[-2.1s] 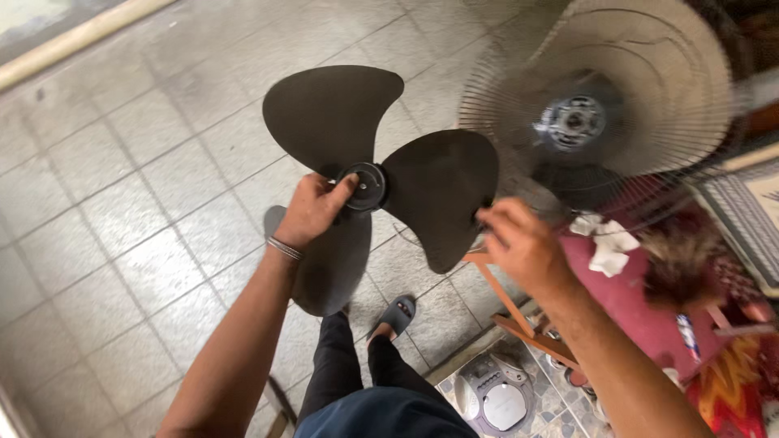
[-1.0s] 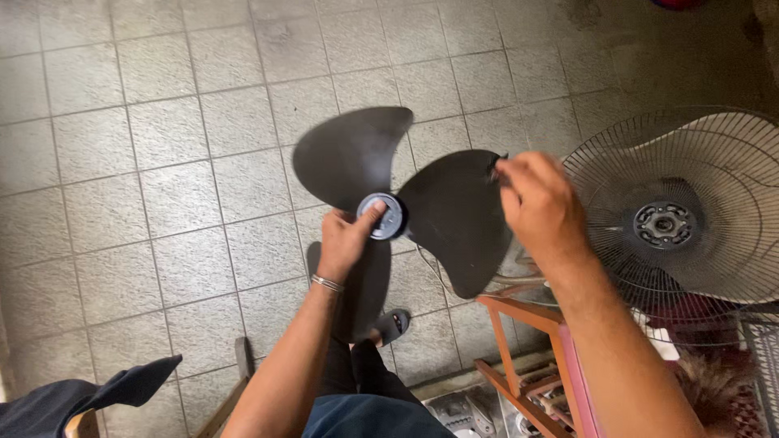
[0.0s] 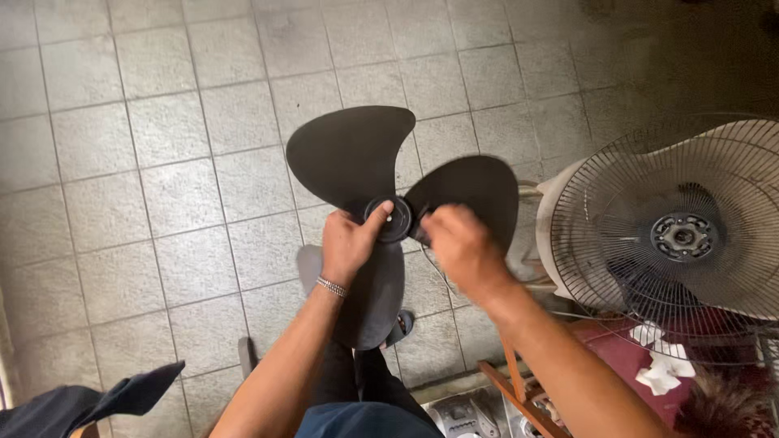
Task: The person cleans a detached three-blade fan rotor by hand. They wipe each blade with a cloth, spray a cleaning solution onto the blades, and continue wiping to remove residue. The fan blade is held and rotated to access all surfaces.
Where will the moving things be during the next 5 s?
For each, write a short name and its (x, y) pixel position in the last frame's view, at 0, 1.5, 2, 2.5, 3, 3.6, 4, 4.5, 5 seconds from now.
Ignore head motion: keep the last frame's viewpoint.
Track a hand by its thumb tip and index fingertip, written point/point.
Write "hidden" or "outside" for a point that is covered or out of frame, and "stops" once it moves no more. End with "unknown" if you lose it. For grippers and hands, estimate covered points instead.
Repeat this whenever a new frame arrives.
black three-blade fan rotor: (387, 219) (388, 228) (368, 215) (367, 220) (358, 226) (393, 238) (392, 235) (394, 235) (393, 241)
small dark cloth: (424, 223) (519, 184) (495, 214) (476, 252) (499, 248) (424, 195) (448, 183) (494, 171) (487, 185)
left hand: (391, 202)/(380, 206) (388, 217)/(368, 240) (369, 202)/(349, 233) (367, 207)/(355, 232) (357, 212)/(352, 236) (392, 225)/(381, 231) (392, 224)/(383, 223) (398, 224)/(382, 227) (395, 230)/(382, 231)
right hand: (431, 227)/(426, 222) (523, 199)/(517, 185) (499, 237)/(490, 214) (491, 266)/(476, 249) (512, 251)/(505, 235) (430, 212)/(424, 196) (453, 197)/(447, 182) (493, 182)/(495, 166) (488, 201)/(489, 182)

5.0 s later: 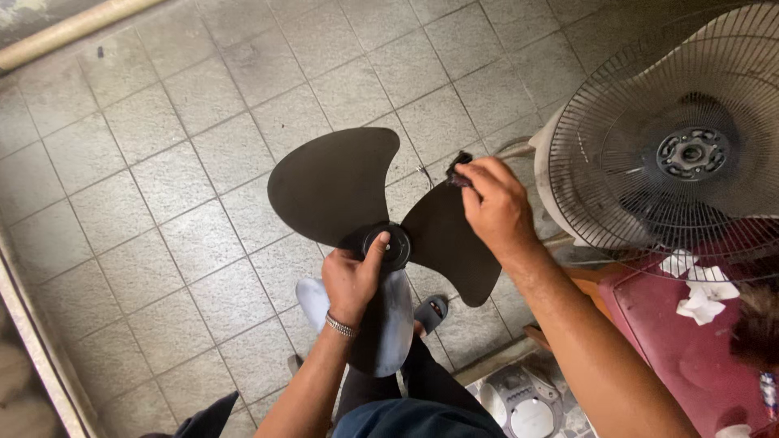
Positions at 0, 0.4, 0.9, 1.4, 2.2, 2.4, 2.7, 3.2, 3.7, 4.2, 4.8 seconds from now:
black three-blade fan rotor: (386, 247) (384, 249) (373, 239) (365, 195) (382, 213) (388, 208) (354, 194) (380, 195) (404, 202) (448, 210) (444, 209)
small dark cloth: (459, 170) (493, 190) (489, 225) (521, 245) (469, 238) (435, 230) (514, 226) (462, 229) (536, 281) (497, 280) (481, 244)
left hand: (384, 237)/(375, 239) (382, 237)/(374, 237) (368, 227)/(365, 232) (357, 182)/(353, 192) (377, 202)/(363, 238) (381, 197)/(370, 233) (345, 182)/(346, 194) (372, 183)/(370, 205) (394, 194)/(397, 224) (429, 201)/(431, 235) (426, 196)/(414, 223)
right hand: (465, 185)/(460, 167) (491, 196)/(492, 181) (485, 227)/(487, 215) (514, 250)/(518, 237) (479, 245)/(462, 229) (456, 239)/(440, 224) (525, 237)/(515, 219) (479, 244)/(465, 231) (521, 268)/(525, 249) (481, 282)/(494, 248) (499, 243)/(477, 224)

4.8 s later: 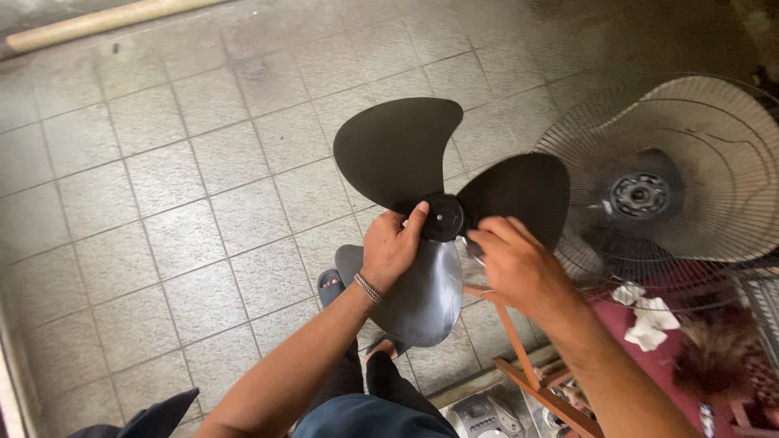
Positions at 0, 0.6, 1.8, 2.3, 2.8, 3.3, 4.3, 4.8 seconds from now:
black three-blade fan rotor: (441, 218) (445, 212) (463, 253) (455, 236) (435, 227) (503, 259) (489, 261) (487, 267)
small dark cloth: (473, 245) (445, 215) (501, 272) (484, 259) (566, 298) (674, 348) (664, 340) (664, 340)
large white tissue: (651, 324) (651, 324) (651, 324) (651, 324) (651, 324) (651, 324) (659, 302) (603, 238)
left hand: (426, 203)/(412, 229) (439, 203)/(426, 231) (432, 256)/(447, 287) (436, 260)/(433, 249) (426, 220)/(420, 234) (494, 251)/(464, 251) (480, 249)/(473, 256) (477, 255)/(470, 245)
right hand: (489, 245)/(471, 225) (450, 224)/(444, 210) (479, 259)/(470, 246) (470, 244)/(469, 246) (563, 307)/(565, 298) (654, 356)/(696, 362) (650, 307)/(666, 300) (606, 259)/(618, 240)

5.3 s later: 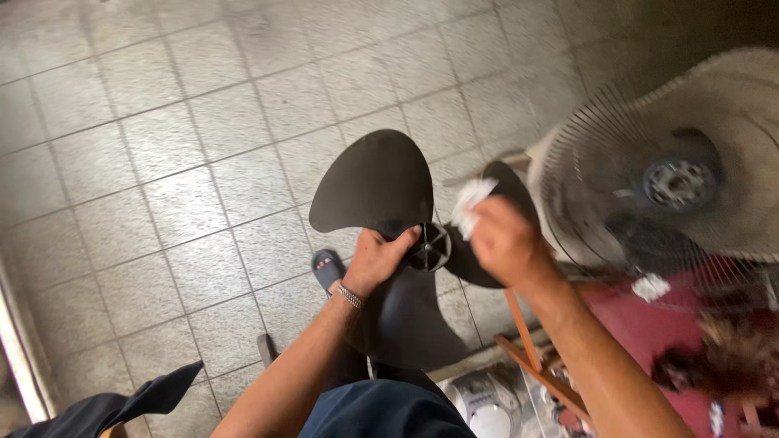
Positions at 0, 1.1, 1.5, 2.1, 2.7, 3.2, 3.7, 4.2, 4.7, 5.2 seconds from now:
black three-blade fan rotor: (427, 247) (359, 218) (360, 223) (356, 221) (354, 212) (342, 215) (345, 221) (345, 217) (349, 209) (323, 225)
large white tissue: (471, 203) (376, 164) (392, 116) (366, 170) (353, 165) (385, 137) (357, 100) (361, 123) (376, 95) (379, 68)
left hand: (416, 231)/(414, 224) (348, 208)/(344, 206) (343, 214)/(342, 212) (343, 213)/(341, 205) (336, 206)/(339, 207) (323, 211)/(321, 209) (327, 213)/(326, 207) (327, 209)/(324, 199) (330, 203)/(327, 192) (303, 218)/(303, 208)
right hand: (477, 226)/(472, 221) (391, 167)/(380, 165) (406, 117)/(396, 115) (392, 156)/(387, 159) (378, 175)/(361, 169) (412, 152)/(393, 142) (370, 106)/(356, 102) (385, 140)/(362, 134) (392, 105)/(377, 100) (391, 71)/(380, 57)

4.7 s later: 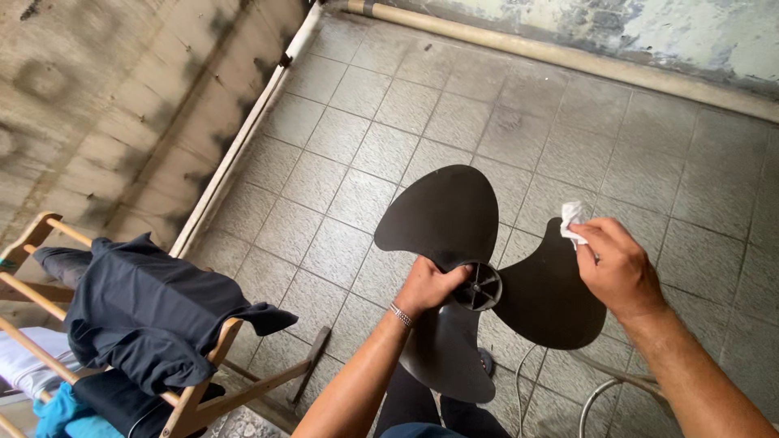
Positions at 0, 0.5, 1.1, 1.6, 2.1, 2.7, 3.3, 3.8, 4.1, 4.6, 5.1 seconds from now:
black three-blade fan rotor: (477, 286) (446, 281) (427, 243) (460, 264) (472, 288) (444, 232) (467, 227) (466, 241) (458, 242) (446, 242) (454, 247)
large white tissue: (575, 221) (590, 203) (594, 263) (539, 197) (551, 229) (521, 300) (492, 255) (536, 244) (545, 248) (578, 252) (533, 265)
left hand: (467, 270)/(469, 260) (437, 265)/(441, 257) (414, 228)/(417, 237) (446, 248)/(446, 245) (469, 272)/(473, 265) (433, 222)/(435, 226) (454, 231)/(462, 267) (452, 241)/(459, 266) (443, 243)/(458, 271) (434, 243)/(451, 270) (442, 248)/(456, 280)
right hand: (581, 237)/(572, 225) (598, 211)/(596, 196) (599, 268)/(597, 253) (544, 215)/(533, 209) (563, 238)/(552, 230) (534, 315)/(520, 301) (496, 279)/(491, 271) (531, 256)/(528, 247) (543, 258)/(537, 250) (583, 253)/(586, 245) (542, 279)/(530, 255)

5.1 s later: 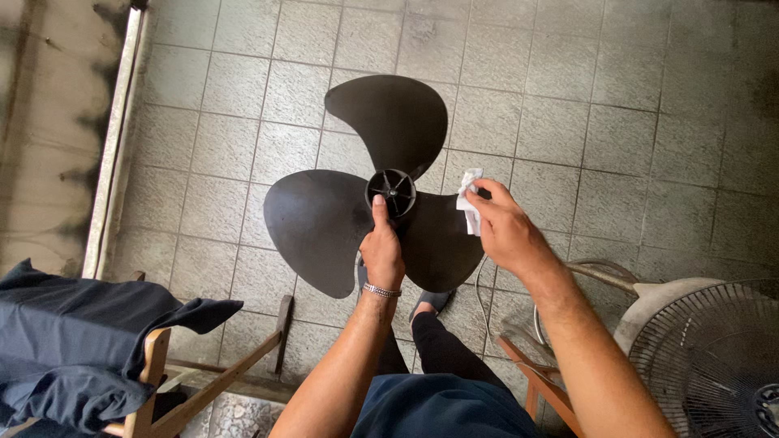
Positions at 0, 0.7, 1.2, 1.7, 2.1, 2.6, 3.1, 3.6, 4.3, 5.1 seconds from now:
black three-blade fan rotor: (391, 195) (390, 190) (376, 191) (375, 190) (374, 198) (371, 192) (380, 184) (367, 184) (380, 195) (377, 195)
large white tissue: (470, 200) (447, 207) (506, 189) (546, 160) (524, 191) (443, 238) (431, 199) (459, 246) (483, 195) (532, 189)
left hand: (376, 200)/(400, 227) (376, 194)/(400, 217) (363, 193)/(384, 213) (359, 195)/(381, 229) (361, 201)/(384, 226) (354, 198)/(379, 207) (365, 193)/(390, 195) (353, 193)/(376, 190) (364, 202)/(384, 205) (359, 203)/(377, 201)
right hand: (481, 212)/(466, 189) (450, 214)/(441, 203) (505, 183)/(499, 172) (541, 167)/(537, 154) (530, 184)/(522, 172) (452, 240)/(445, 232) (429, 212)/(424, 202) (456, 254)/(452, 247) (488, 201)/(482, 191) (536, 191)/(533, 178)

